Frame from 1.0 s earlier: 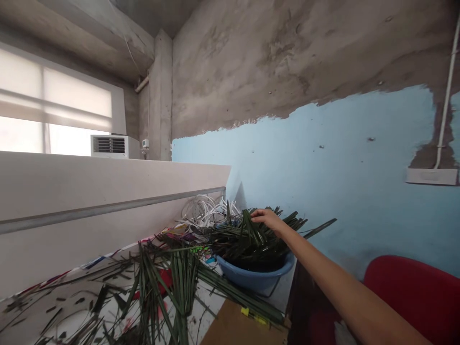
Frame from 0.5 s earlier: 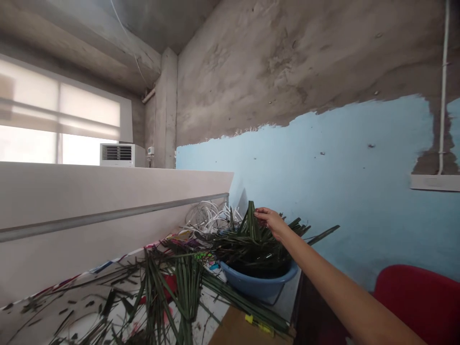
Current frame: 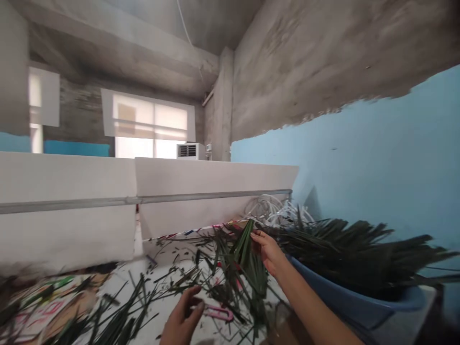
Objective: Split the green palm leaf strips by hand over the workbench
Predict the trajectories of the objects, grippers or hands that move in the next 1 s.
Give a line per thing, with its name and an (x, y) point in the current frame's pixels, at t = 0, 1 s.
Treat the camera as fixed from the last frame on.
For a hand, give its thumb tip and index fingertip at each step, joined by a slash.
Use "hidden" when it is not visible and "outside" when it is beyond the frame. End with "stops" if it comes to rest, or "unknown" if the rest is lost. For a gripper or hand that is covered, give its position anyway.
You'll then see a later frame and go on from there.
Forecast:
fan-shaped green palm leaf: (243, 244) (200, 280)
left hand: (205, 296)/(204, 288) (201, 294)/(198, 301)
right hand: (250, 234)/(251, 234) (203, 284)/(203, 284)

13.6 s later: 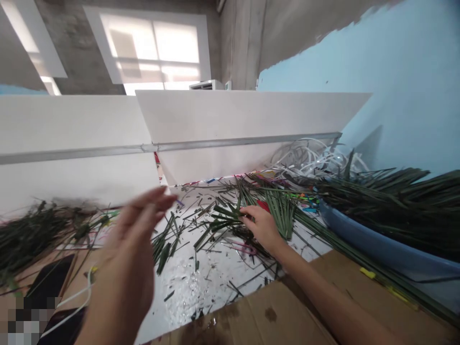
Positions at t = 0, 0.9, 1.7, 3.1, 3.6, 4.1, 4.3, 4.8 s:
fan-shaped green palm leaf: (230, 219) (221, 243) (225, 242) (219, 241) (218, 241) (217, 241) (219, 241) (221, 242)
left hand: (170, 211)/(172, 200) (226, 258)/(221, 261) (229, 257)/(222, 263) (226, 255)/(224, 248) (227, 256)/(224, 251) (227, 254)/(223, 247) (230, 255)/(226, 247) (232, 257)/(228, 249)
right hand: (242, 218)/(238, 217) (224, 249)/(226, 247) (224, 251)/(227, 247) (224, 251)/(232, 250) (224, 251)/(230, 250) (223, 250)/(230, 251) (225, 251)/(231, 250) (227, 245)/(231, 246)

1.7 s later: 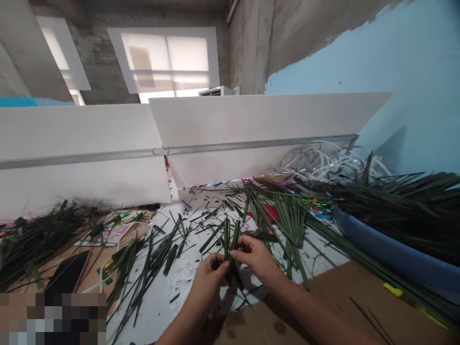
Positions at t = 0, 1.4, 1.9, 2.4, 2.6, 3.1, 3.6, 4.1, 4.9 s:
fan-shaped green palm leaf: (231, 245) (225, 244) (224, 244) (223, 244) (224, 244) (226, 246) (224, 245) (223, 246) (222, 250)
left hand: (235, 261)/(227, 267) (232, 259)/(230, 252) (233, 260)/(230, 255) (232, 257)/(229, 250) (236, 259)/(232, 251) (238, 261)/(234, 253) (232, 252)/(232, 249) (233, 253)/(231, 249) (228, 252)/(227, 246)
right hand: (229, 254)/(233, 251) (230, 255)/(238, 254) (230, 254)/(236, 254) (229, 254)/(236, 255) (231, 254)/(238, 255) (233, 249)/(237, 250) (229, 251)/(236, 254) (229, 250)/(235, 255) (227, 256)/(233, 260)

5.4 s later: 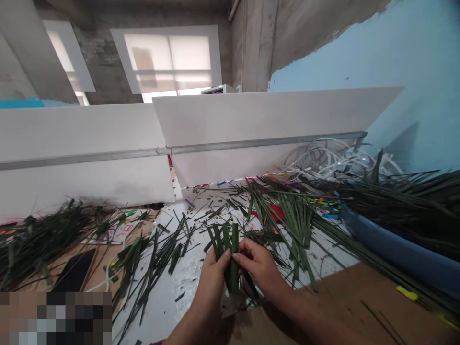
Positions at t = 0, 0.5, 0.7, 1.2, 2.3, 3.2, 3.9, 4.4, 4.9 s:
fan-shaped green palm leaf: (226, 249) (218, 246) (221, 245) (225, 247) (221, 247) (221, 246) (213, 234) stops
single green palm leaf strip: hidden hidden hidden hidden hidden (237, 246) (236, 240) (228, 251) (222, 265)
left hand: (235, 249)/(233, 244) (216, 240)/(215, 246) (218, 241)/(220, 246) (238, 260)/(235, 248) (234, 255)/(231, 251) (232, 247)/(232, 253) (211, 241)/(197, 219) (223, 252)/(225, 256) (225, 249)/(231, 264)
right hand: (234, 253)/(237, 258) (237, 245)/(234, 252) (235, 253)/(233, 253) (235, 258)/(235, 256) (231, 257)/(238, 261) (236, 245)/(240, 251) (239, 244)/(240, 250) (239, 249)/(235, 246) (240, 252)/(241, 257)

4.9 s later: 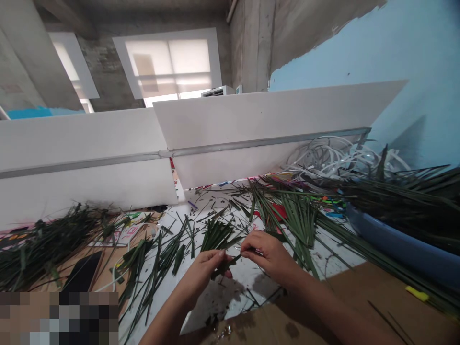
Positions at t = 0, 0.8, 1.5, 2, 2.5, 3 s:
left hand: (228, 249)/(234, 264) (224, 248)/(220, 251) (231, 252)/(226, 255) (231, 252)/(226, 256) (231, 253)/(227, 257) (237, 259)/(232, 262)
right hand: (243, 252)/(244, 257) (260, 252)/(252, 252) (246, 244)/(249, 248) (244, 245)/(248, 248) (238, 254)/(238, 253) (237, 248)/(241, 262)

